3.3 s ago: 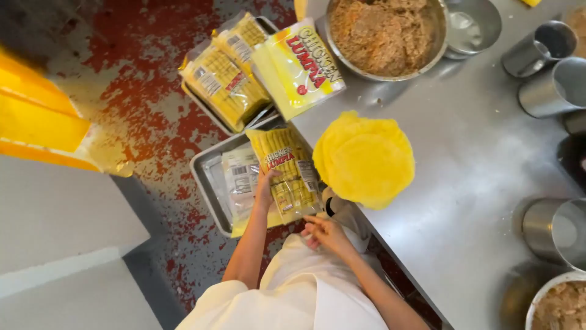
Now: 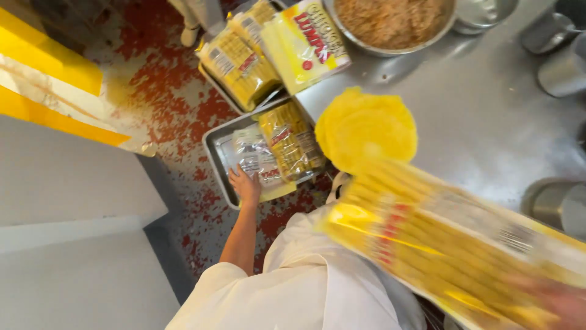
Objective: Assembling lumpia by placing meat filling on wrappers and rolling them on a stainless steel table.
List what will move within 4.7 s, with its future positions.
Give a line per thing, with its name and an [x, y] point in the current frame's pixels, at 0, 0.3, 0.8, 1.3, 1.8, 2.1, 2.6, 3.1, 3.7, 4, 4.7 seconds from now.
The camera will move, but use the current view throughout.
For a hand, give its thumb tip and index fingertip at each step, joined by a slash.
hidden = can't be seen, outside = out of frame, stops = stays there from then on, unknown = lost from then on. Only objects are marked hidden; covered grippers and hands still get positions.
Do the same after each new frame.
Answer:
filled pack of chicken lumpia: [453, 248] [178, 111] [219, 89] [251, 137] [266, 129] [266, 129] hidden hidden hidden hidden hidden
empty printed plastic lumpia bag: [260, 165] [255, 157] [188, 186] [235, 155] [244, 160] [229, 157] [267, 154] [294, 161] stops
left hand: [258, 173]/[237, 163] [251, 174]/[251, 180] [188, 197]/[192, 201] [232, 173]/[241, 174] [236, 171]/[241, 178] [210, 169]/[213, 169] [254, 160]/[243, 150] [392, 189]/[404, 143] [450, 234]/[462, 220] [510, 316]/[510, 288] [503, 320]/[509, 292]
right hand: [525, 272]/[490, 255] [297, 218]/[299, 241] [250, 163]/[256, 187] [266, 203]/[267, 196] [285, 205]/[279, 198] [334, 220]/[327, 210] [416, 291]/[413, 272] outside outside outside outside

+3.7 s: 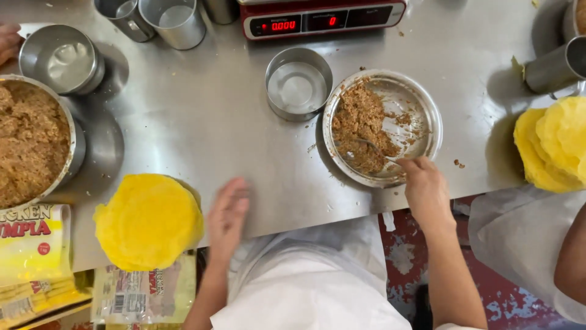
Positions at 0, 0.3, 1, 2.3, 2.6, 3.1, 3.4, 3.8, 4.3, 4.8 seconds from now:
metal fork: [383, 154] [412, 119] [417, 86] [389, 159] [371, 173] [405, 183] [414, 157] [394, 176] [401, 177] [417, 141]
left hand: [245, 201]/[241, 182] [338, 177]/[327, 155] [340, 182]/[330, 157] [345, 200]/[330, 169] [331, 206]/[325, 177] [296, 202]/[299, 182] [298, 203]/[301, 183] [297, 202]/[301, 183] [294, 200]/[298, 182] [277, 194]/[282, 177]
right hand: [407, 173]/[398, 164] [420, 128]/[410, 120] [448, 73]/[444, 85] [395, 205]/[393, 175] [381, 220]/[376, 195] [406, 234]/[407, 214] [420, 201]/[417, 175] [417, 229]/[406, 201] [415, 234]/[408, 207] [422, 179]/[421, 160]

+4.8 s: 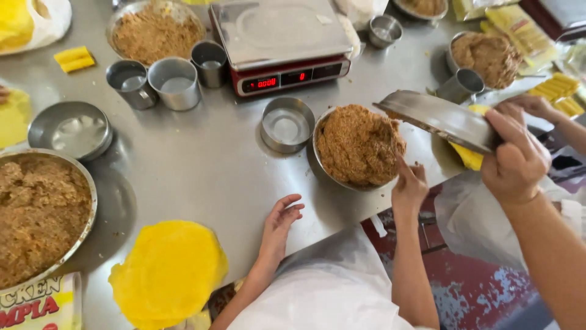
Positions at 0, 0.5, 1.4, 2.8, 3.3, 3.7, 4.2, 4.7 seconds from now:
metal fork: [396, 142] [414, 150] [400, 163] [415, 133] [406, 133] [407, 118] [389, 137] [421, 108]
shallow metal bowl of meat filling: [357, 148] [357, 148] [357, 148] [357, 148] [357, 148] [361, 144] [370, 129] [373, 127]
left hand: [297, 209]/[297, 195] [296, 214]/[298, 201] [299, 227]/[306, 218] [291, 209]/[293, 198] [335, 202]/[329, 188] [352, 207]/[337, 185] [355, 190]/[338, 163] [323, 201]/[319, 184]
right hand: [405, 171]/[402, 156] [426, 177]/[421, 158] [415, 185]/[404, 169] [435, 162]/[427, 147] [417, 154]/[411, 145] [431, 140]/[416, 126] [424, 157]/[404, 146] [441, 118]/[438, 109]

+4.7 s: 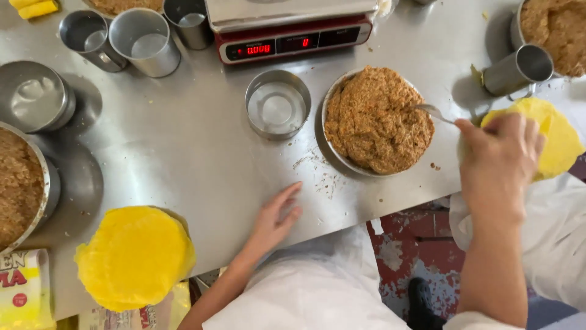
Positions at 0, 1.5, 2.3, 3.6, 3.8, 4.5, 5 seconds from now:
metal fork: [438, 115] [430, 117] [430, 117] [371, 174] [361, 182] [296, 217] [334, 194]
left hand: [299, 210]/[299, 187] [251, 207]/[251, 196] [278, 222]/[255, 193] [277, 225]/[256, 196] [277, 225]/[253, 195] [262, 227]/[248, 216] [260, 228]/[247, 217]
right hand: [463, 132]/[462, 119] [282, 149]/[284, 139] [263, 188]/[268, 157] [395, 198]/[380, 184] [380, 195]/[373, 185] [326, 215]/[317, 214] [361, 205]/[355, 198]

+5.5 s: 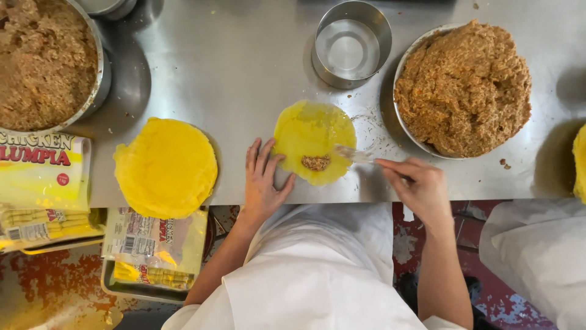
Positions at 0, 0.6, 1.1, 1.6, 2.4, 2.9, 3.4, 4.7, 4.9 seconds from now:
metal fork: [359, 157] [424, 150] [430, 155] stops
thin yellow lumpia wrapper: [315, 141] [315, 141] [315, 141] [315, 130] [311, 124] [310, 148] [322, 149] [313, 146] [315, 145]
left hand: [294, 174]/[284, 158] [304, 186]/[290, 170] [315, 178]/[311, 175] [312, 162]/[310, 149] [292, 147]/[295, 139] [270, 175]/[277, 166] [307, 176]/[316, 170] [307, 165]/[311, 145] [311, 157]/[313, 140]
right hand: [384, 171]/[379, 163] [440, 184]/[433, 162] [400, 169]/[399, 160] [316, 161]/[316, 148] [331, 149]/[329, 143] [305, 178]/[301, 171] [337, 179]/[335, 172] [322, 168]/[317, 159] [326, 157]/[324, 154]

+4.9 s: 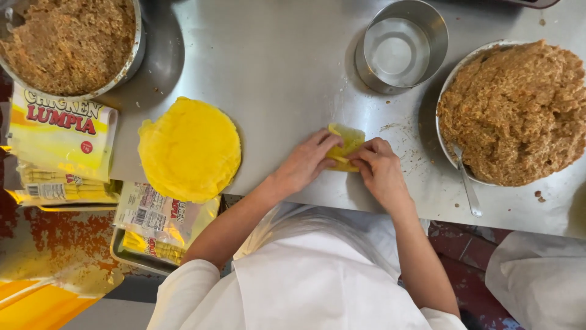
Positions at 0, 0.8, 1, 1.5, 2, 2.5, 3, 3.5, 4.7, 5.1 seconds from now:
thin yellow lumpia wrapper: [345, 148] [345, 141] [346, 140] [349, 132] [351, 144] [338, 39] stops
thin yellow lumpia wrapper: [190, 149] [190, 149] [190, 149] [190, 149] [190, 149] [190, 149] [190, 149] [187, 147] [238, 152] [246, 148]
left hand: [338, 160]/[343, 142] [342, 136]/[344, 124] [345, 148]/[349, 112] [344, 140]/[345, 122] [346, 151]/[346, 138] [337, 42]/[324, 31] [223, 152]/[220, 147] [228, 151]/[224, 153] [228, 145]/[231, 145] [212, 152]/[218, 150]
right hand: [354, 161]/[352, 158] [357, 148]/[354, 140] [358, 150]/[357, 133] [361, 136]/[359, 126] [358, 137]/[356, 132] [358, 144]/[357, 131] [362, 142]/[361, 132] [305, 153]/[302, 149] [277, 145]/[273, 140] [280, 128]/[276, 131]

